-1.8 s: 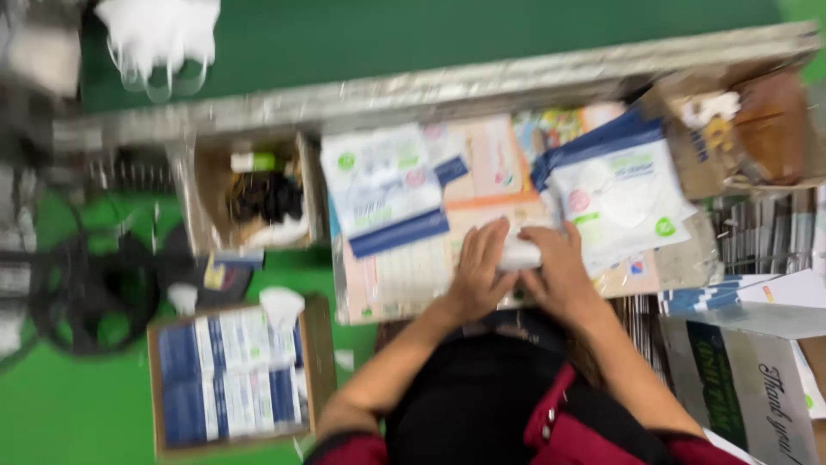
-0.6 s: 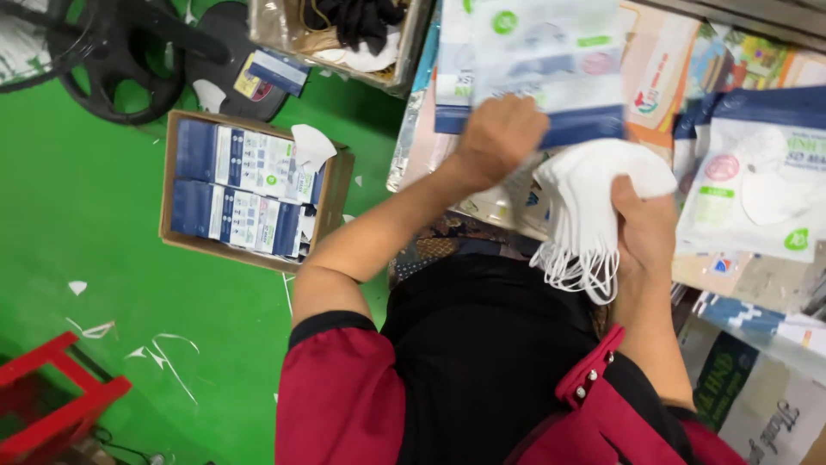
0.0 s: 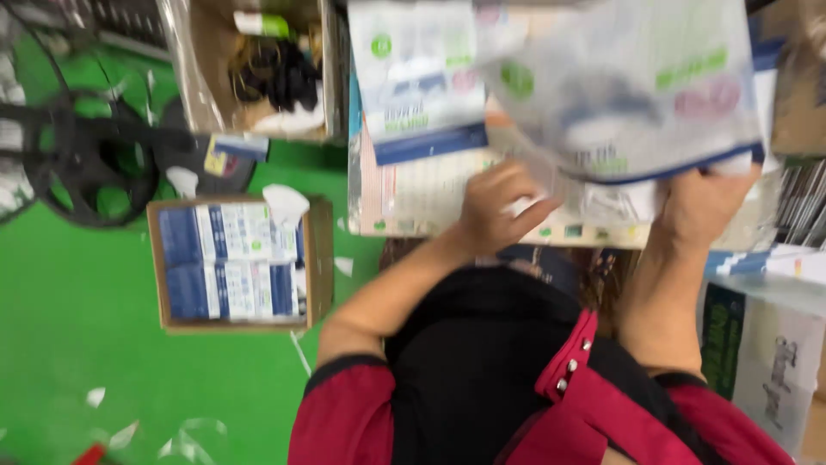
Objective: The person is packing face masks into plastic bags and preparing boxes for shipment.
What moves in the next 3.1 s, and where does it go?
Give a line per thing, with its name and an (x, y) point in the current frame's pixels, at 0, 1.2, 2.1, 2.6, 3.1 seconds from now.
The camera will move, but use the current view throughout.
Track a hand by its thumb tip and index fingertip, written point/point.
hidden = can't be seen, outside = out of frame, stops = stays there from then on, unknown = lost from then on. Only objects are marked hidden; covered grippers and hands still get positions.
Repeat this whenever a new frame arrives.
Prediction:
stack of white face masks: (617, 168) (578, 225) hidden hidden hidden
white and blue plastic mask bag: (626, 93) (579, 164) (526, 203) (671, 146) hidden
left hand: (556, 206)/(536, 195) (586, 247)/(582, 217) (500, 200)/(504, 195) (538, 168)/(541, 138) (423, 8)/outside
right hand: (663, 131)/(681, 117) (595, 192)/(589, 163) (604, 189)/(612, 181) (766, 146)/(760, 147) unknown

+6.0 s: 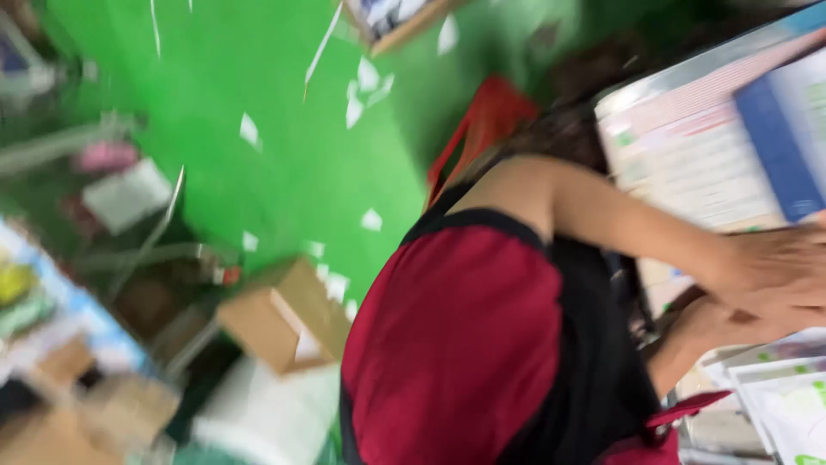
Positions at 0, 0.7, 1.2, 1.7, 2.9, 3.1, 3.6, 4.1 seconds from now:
stack of white face masks: outside outside outside (795, 237) (653, 253) (655, 266) (658, 281) (621, 240)
white and blue plastic mask bag: (794, 136) (794, 136) (794, 136) (794, 136) (794, 136) (794, 136) outside outside
left hand: (816, 327)/(825, 309) outside outside outside (699, 256)/(741, 251) (688, 261)/(718, 256) (672, 112)/(673, 115) (795, 193)/(798, 190)
right hand: (749, 278)/(788, 287) (739, 226)/(779, 214) (746, 227)/(775, 213) outside (707, 281)/(781, 263) (708, 286)/(802, 262) (727, 299)/(742, 283) (755, 248)/(770, 240)

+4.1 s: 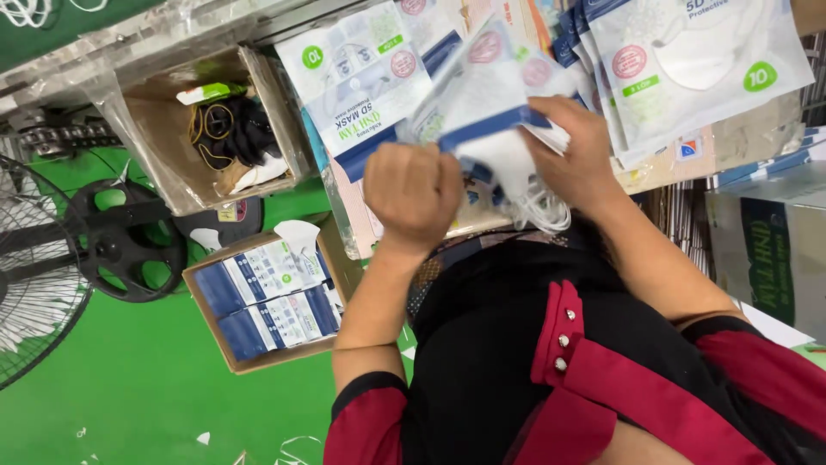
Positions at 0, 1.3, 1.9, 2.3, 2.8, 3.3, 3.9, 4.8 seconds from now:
white and blue plastic mask bag: (484, 93) (522, 74) (671, 129) (659, 195) (574, 43) (583, 22) hidden hidden
white and blue plastic mask bag: hidden (470, 98) (470, 98) (470, 98) (470, 98) (470, 98) (470, 98) (443, 14)
pile of filled mask bags: (684, 67) (684, 67) (684, 67) (684, 67) (684, 67) (588, 38) (619, 93) (717, 156)
left hand: (448, 151)/(443, 154) (556, 153)/(551, 103) (620, 145)/(635, 136) (626, 165)/(622, 155) (539, 74)/(536, 66) (566, 38)/(538, 24) (572, 132)/(552, 27) (459, 76)/(449, 13)
right hand: (518, 135)/(518, 117) (568, 187)/(560, 146) (727, 180)/(809, 160) (754, 186)/(757, 177) (653, 40)/outside (605, 49)/outside (600, 155)/(613, 113) unknown

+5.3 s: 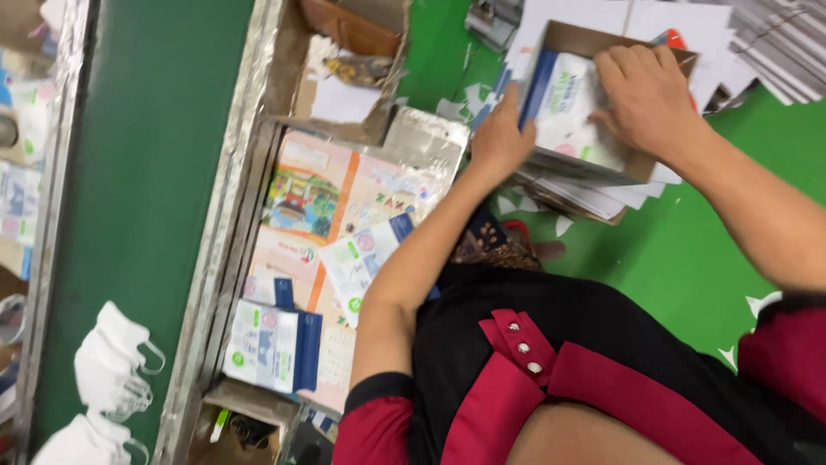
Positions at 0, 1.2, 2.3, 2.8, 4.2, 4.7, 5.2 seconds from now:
printed cardboard thank-you box: (596, 106) (616, 90) (581, 127) (545, 131) hidden (563, 122) hidden
orange tape dispenser: (679, 58) (679, 58) (641, 95) (578, 104) (584, 135) (588, 134) (626, 209)
left hand: (530, 117)/(512, 79) (583, 120)/(581, 78) (573, 108)/(584, 83) (569, 41)/(570, 59) unknown
right hand: (600, 119)/(610, 70) (634, 129)/(634, 105) (677, 119)/(663, 94) (614, 135)/(602, 118) (607, 135)/(601, 148) (612, 136)/(606, 147) (643, 223)/(654, 235)

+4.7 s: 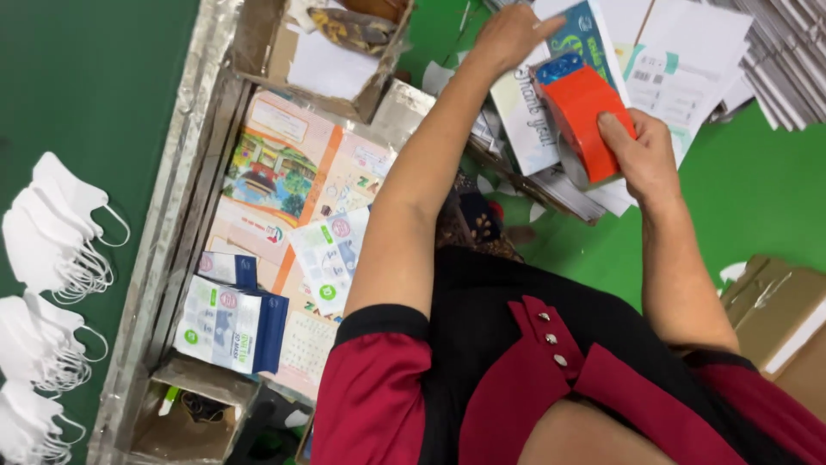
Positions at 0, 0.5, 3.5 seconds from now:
orange tape dispenser: (583, 116) (610, 195) (672, 163)
right hand: (608, 117)/(600, 127) (625, 207)/(633, 219) (750, 38)/(771, 12)

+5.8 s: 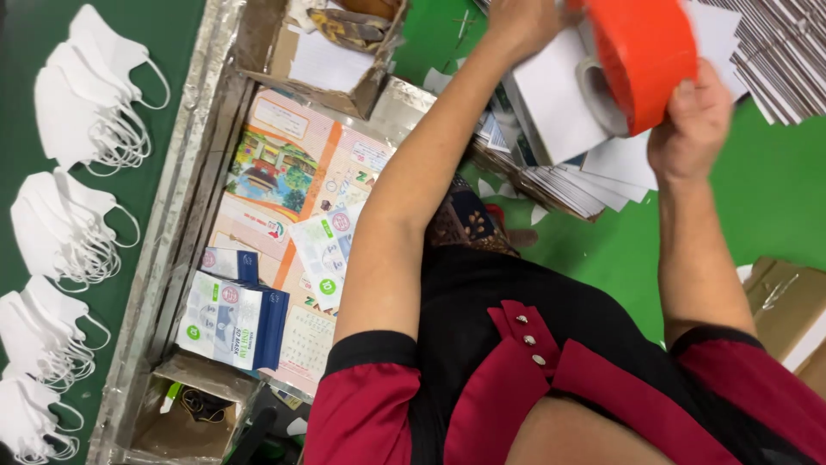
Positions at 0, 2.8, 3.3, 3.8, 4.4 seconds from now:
orange tape dispenser: (635, 62) (744, 33) hidden hidden hidden
printed cardboard thank-you box: (568, 90) (625, 52) stops
stack of white face masks: (90, 90) (90, 90) (142, 56) (197, 19) (241, 426)
left hand: (575, 6)/outside (531, 31)/(527, 17) unknown
right hand: (701, 85)/(684, 59) (738, 77)/(745, 74) (651, 91)/(677, 68) (612, 121)/(634, 32) (394, 209)/(377, 196)

